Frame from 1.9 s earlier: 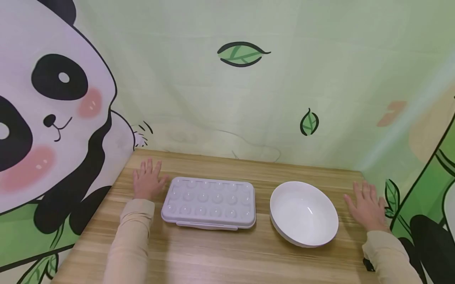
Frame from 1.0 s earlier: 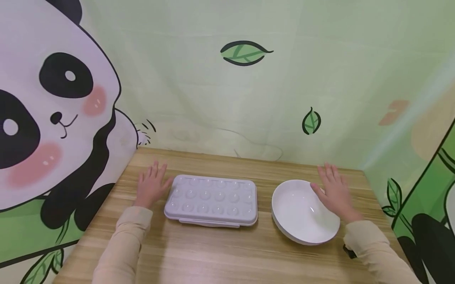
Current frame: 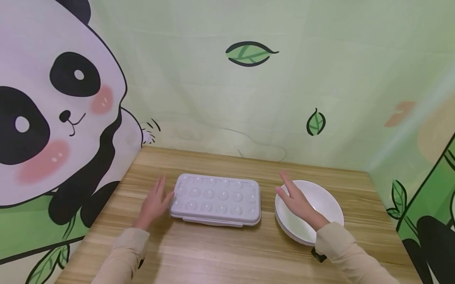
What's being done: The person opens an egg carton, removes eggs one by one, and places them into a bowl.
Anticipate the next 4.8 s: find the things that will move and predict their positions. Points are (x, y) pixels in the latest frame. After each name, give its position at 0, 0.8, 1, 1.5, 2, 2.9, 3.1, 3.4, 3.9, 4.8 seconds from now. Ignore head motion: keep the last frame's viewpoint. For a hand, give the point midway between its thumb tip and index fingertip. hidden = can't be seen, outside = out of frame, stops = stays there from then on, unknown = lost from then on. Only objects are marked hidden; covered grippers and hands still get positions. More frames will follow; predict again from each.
left hand: (171, 181) (167, 193) (166, 194) (165, 202) (174, 208) (188, 212) (188, 211) stops
right hand: (272, 177) (256, 184) (253, 184) (251, 188) (251, 187) (254, 194) stops

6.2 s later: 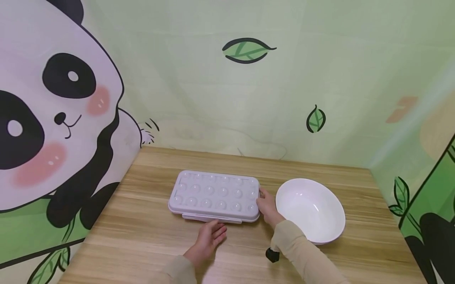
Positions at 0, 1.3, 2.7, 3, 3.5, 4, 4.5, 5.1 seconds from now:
white plastic egg carton: (214, 196) (214, 196) (214, 195) (214, 194) (215, 194) (216, 190) (218, 187) (220, 181)
left hand: (218, 213) (228, 213) (199, 199) (197, 187) (184, 182) (177, 165) (180, 160) (185, 163)
right hand: (254, 191) (255, 191) (251, 183) (255, 178) (257, 175) (260, 164) (264, 160) (259, 159)

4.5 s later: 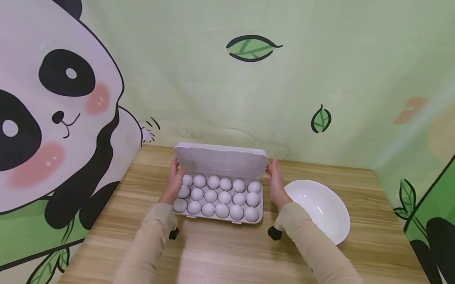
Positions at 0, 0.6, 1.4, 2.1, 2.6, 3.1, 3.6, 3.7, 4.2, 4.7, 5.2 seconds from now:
left hand: (182, 160) (186, 162) (188, 168) (187, 169) (185, 171) (184, 173) (184, 175) (184, 176) (184, 177) (183, 179) (185, 181)
right hand: (267, 160) (262, 159) (263, 162) (261, 163) (262, 165) (263, 165) (263, 167) (262, 167) (261, 168) stops

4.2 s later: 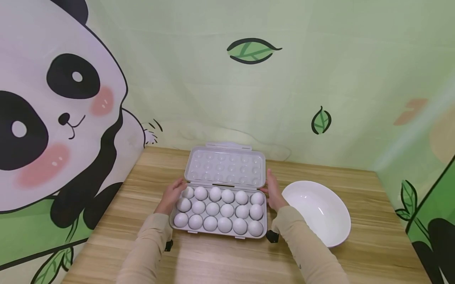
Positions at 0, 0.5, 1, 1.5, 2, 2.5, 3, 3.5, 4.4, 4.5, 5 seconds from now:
white egg: (257, 199) (257, 199) (257, 199) (257, 199) (257, 199) (258, 203) (254, 202) (253, 200) (266, 191) (270, 189) (288, 191)
left hand: (186, 178) (185, 180) (186, 182) (182, 185) (180, 192) (181, 199) stops
right hand: (262, 169) (261, 169) (259, 170) (256, 176) (251, 184) (251, 191) (251, 196) (250, 197) (259, 183) (263, 182) (281, 184)

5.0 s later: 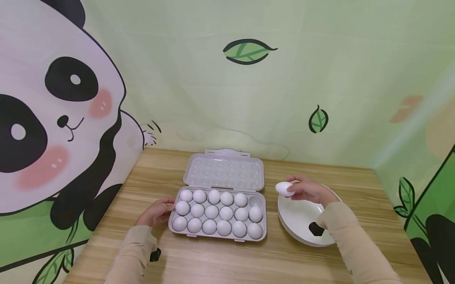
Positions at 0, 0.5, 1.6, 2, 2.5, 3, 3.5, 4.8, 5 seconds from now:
white egg: (285, 189) (294, 198) (293, 208) (294, 209) (295, 209) (296, 209) stops
right hand: (279, 183) (286, 193) (285, 201) (286, 203) (286, 203) (287, 201) (286, 191) (250, 196) (248, 199)

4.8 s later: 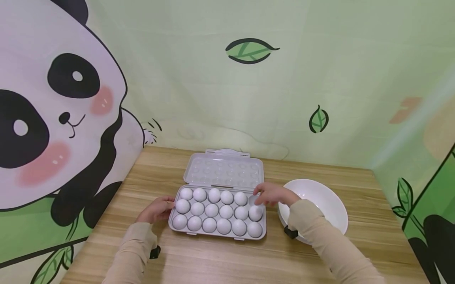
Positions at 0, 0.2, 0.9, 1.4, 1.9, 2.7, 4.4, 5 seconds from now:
white egg: (255, 213) (255, 213) (255, 213) (256, 214) (256, 211) (279, 188) (305, 196) (305, 200)
right hand: (250, 195) (248, 198) (248, 205) (249, 207) (250, 203) (271, 182) (297, 190) (297, 193)

